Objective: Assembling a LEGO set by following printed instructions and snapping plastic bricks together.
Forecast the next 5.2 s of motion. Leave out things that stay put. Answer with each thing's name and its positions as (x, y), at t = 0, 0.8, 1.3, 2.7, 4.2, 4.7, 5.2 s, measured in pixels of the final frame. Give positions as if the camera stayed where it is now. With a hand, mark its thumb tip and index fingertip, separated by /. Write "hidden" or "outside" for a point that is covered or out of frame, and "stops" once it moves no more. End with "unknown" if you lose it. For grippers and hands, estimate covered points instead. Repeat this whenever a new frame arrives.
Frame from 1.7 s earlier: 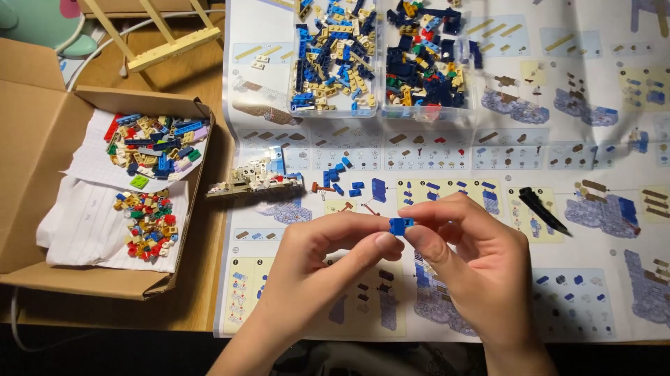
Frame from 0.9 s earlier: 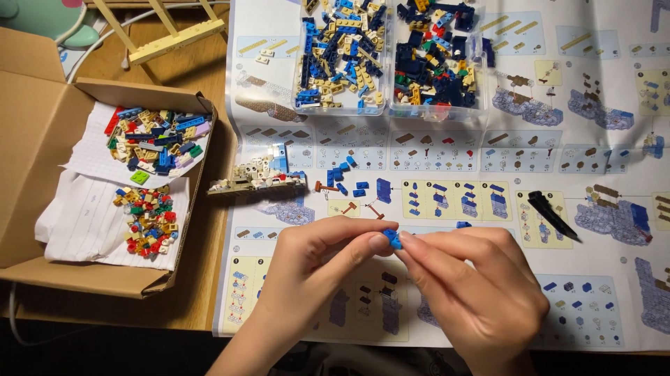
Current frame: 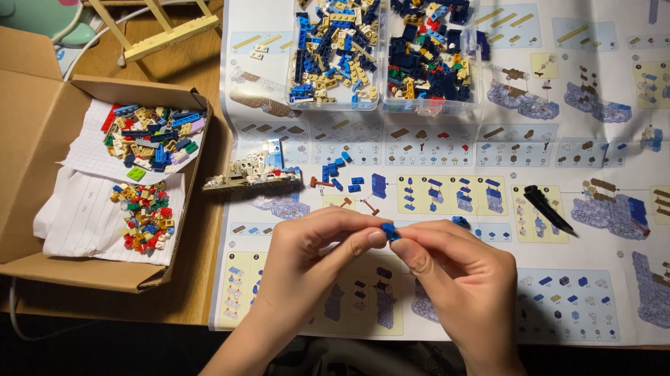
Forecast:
blue brick assembly: (389, 232) (385, 191) (412, 183) (426, 151) (430, 153) (436, 155) (436, 162)
small blue brick stack: (461, 221) (461, 221) hidden (436, 165) (436, 156) hidden hidden
left hand: (378, 237)/(388, 227) (383, 203)/(385, 184) (412, 194)/(416, 186) (422, 157)/(427, 143) (431, 166)/(431, 142) (435, 169)/(437, 141) (431, 175)/(436, 151)
right hand: (400, 247)/(399, 238) (463, 217)/(460, 199) (462, 196)/(455, 182) (446, 174)/(439, 140) (445, 165)/(437, 147) (448, 171)/(440, 147) (444, 175)/(441, 144)

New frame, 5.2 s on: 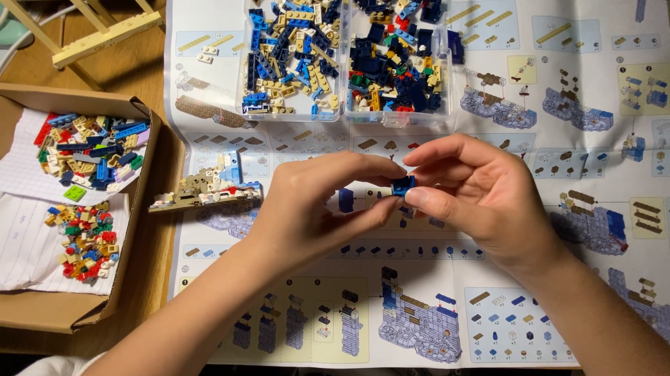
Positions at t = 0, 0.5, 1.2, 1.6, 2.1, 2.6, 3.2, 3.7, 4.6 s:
blue brick assembly: (402, 186) (402, 192) (398, 197) (397, 204) (398, 193) (392, 169) (402, 190) (402, 192) (335, 251)
left hand: (395, 204)/(399, 179) (392, 203)/(396, 186) (391, 208)/(393, 187) (394, 213)/(397, 196) (395, 205)/(403, 185) (382, 181)/(388, 153) (398, 197)/(405, 176) (399, 206)/(410, 178) (336, 271)/(339, 244)
right hand: (412, 199)/(410, 162) (417, 196)/(408, 163) (412, 203)/(408, 179) (414, 206)/(409, 188) (413, 197)/(415, 175) (451, 152)/(433, 146) (417, 195)/(407, 185) (415, 193)/(404, 200) (436, 169)/(423, 165)

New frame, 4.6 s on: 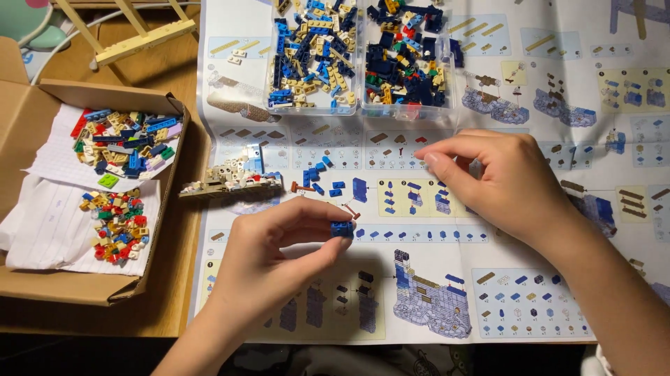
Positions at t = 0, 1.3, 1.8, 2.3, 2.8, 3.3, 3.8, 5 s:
blue brick assembly: (342, 229) (355, 246) (356, 248) (356, 249) (356, 250) (357, 251) (356, 247) (364, 271)
left hand: (344, 246)/(346, 223) (353, 264)/(357, 236) (354, 265)/(357, 239) (356, 268)/(356, 241) (354, 266)/(356, 242) (357, 268)/(356, 246) (351, 265)/(358, 238) (355, 280)/(362, 266)
right hand: (431, 159)/(419, 157) (406, 155)/(391, 145) (407, 155)/(391, 147) (405, 157)/(390, 151) (394, 166)/(379, 161) (409, 151)/(388, 142) (391, 188)/(382, 186) (363, 282)/(369, 269)

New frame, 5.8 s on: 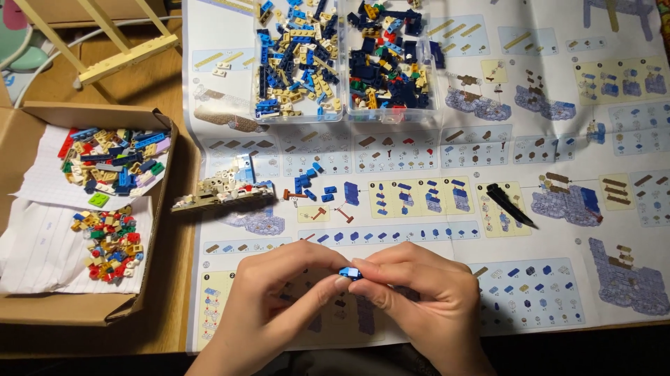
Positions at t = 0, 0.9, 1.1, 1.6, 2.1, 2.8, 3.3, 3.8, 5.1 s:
blue brick assembly: (351, 274) (332, 260) (334, 257) (336, 255) (339, 257) (363, 245) (366, 249) (367, 251) (364, 255)
small blue brick: (298, 186) (298, 186) (298, 186) (298, 186) (327, 210) (373, 250) (373, 246) hidden hidden
left hand: (341, 278)/(349, 274) (332, 264)/(324, 272) (333, 262)/(329, 266) (334, 261)/(330, 265) (336, 261)/(332, 268) (357, 257)/(359, 258) (360, 263)/(358, 263) (358, 265)/(360, 258) (356, 267)/(354, 260)
right hand: (354, 287)/(356, 272) (308, 184)/(304, 175) (302, 185)/(306, 179) (309, 180)/(309, 185) (296, 197)/(303, 191) (379, 256)/(380, 253) (379, 256)/(380, 253) (380, 260)/(383, 257) (378, 266)/(382, 261)

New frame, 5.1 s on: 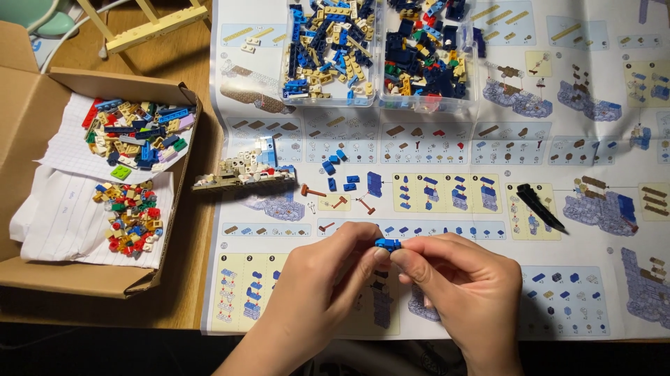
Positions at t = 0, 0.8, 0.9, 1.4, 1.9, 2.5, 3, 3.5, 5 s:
blue brick assembly: (387, 244) (385, 238) (389, 237) (399, 245) (384, 236) (395, 247) (391, 251) (392, 266) (389, 268)
left hand: (380, 257)/(378, 249) (376, 253)/(375, 241) (381, 254)/(379, 239) (388, 254)/(391, 245) (379, 251)/(377, 251) (385, 266)/(394, 225) (382, 265)/(384, 241) (376, 276)/(387, 253) (376, 271)/(380, 257)
right hand: (400, 257)/(404, 252) (398, 246)/(398, 231) (397, 248)/(400, 234) (409, 260)/(411, 245) (388, 260)/(397, 228) (398, 254)/(400, 232) (392, 259)/(395, 238) (393, 274)/(398, 251) (394, 270)/(399, 256)

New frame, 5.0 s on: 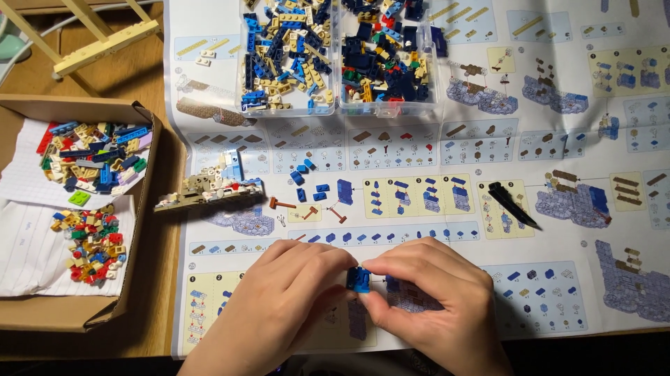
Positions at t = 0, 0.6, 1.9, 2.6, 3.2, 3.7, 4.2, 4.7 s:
blue brick assembly: (358, 279) (361, 275) (361, 264) (351, 250) (353, 247) (352, 245) (353, 246) (359, 248)
left hand: (344, 283)/(349, 268) (343, 284)/(358, 264) (355, 274)/(361, 258) (349, 266)/(343, 259) (344, 261)/(353, 249) (341, 257)/(346, 251) (343, 258)/(345, 254) (350, 265)/(360, 248)
right hand: (363, 281)/(367, 267) (370, 278)/(369, 270) (433, 240)/(432, 210) (437, 233)/(435, 201) (440, 230)/(438, 202) (440, 230)/(437, 202) (439, 229)/(437, 201) (437, 239)/(408, 203)

